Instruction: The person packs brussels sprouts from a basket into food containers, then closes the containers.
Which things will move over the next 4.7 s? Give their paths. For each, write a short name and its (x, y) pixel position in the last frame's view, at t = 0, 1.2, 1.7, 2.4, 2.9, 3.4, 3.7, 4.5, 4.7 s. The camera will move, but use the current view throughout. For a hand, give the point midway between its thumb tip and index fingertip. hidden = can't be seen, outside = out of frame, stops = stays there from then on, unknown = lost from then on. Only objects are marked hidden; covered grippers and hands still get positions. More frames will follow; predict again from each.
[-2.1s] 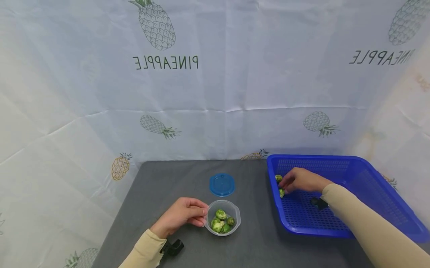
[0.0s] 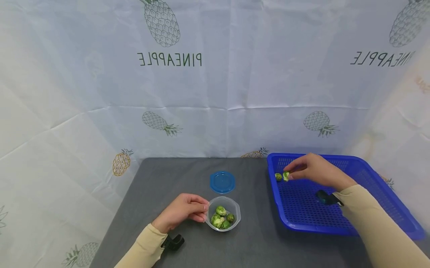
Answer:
brussels sprout: (286, 176) (219, 204) (215, 210) stops
right hand: (287, 177) (218, 206) (213, 213) (215, 209) (259, 182) (287, 176) (288, 178) (285, 179) (284, 179)

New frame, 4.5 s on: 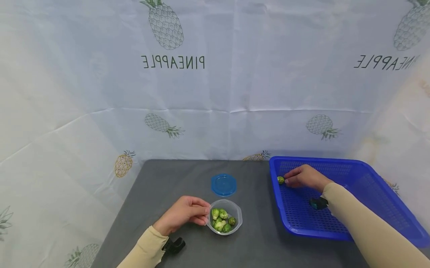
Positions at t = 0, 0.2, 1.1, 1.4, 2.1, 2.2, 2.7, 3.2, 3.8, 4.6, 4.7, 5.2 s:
brussels sprout: (281, 180) (281, 180) (281, 181) (281, 181) (285, 180) (288, 179) (286, 173) (245, 183) (228, 207) stops
left hand: (209, 212) (209, 212) (209, 212) (209, 212) (209, 211) (209, 211) (209, 211) (209, 210) (209, 211) (209, 210) (209, 209) (206, 201)
right hand: (287, 182) (286, 182) (284, 182) (284, 183) (288, 182) (291, 182) (289, 174) (248, 185) (229, 211) (225, 199) (225, 192) (238, 182)

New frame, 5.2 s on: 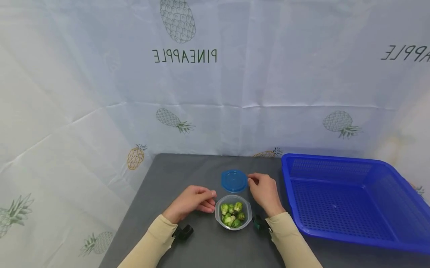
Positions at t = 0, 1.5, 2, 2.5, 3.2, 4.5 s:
blue plastic lid: (234, 180) (234, 177) (233, 178) (231, 200) (233, 207) (233, 212)
left hand: (216, 197) (220, 176) (217, 177) (215, 196) (218, 203) (220, 209)
right hand: (249, 180) (249, 177) (251, 178) (249, 201) (249, 204) (248, 207)

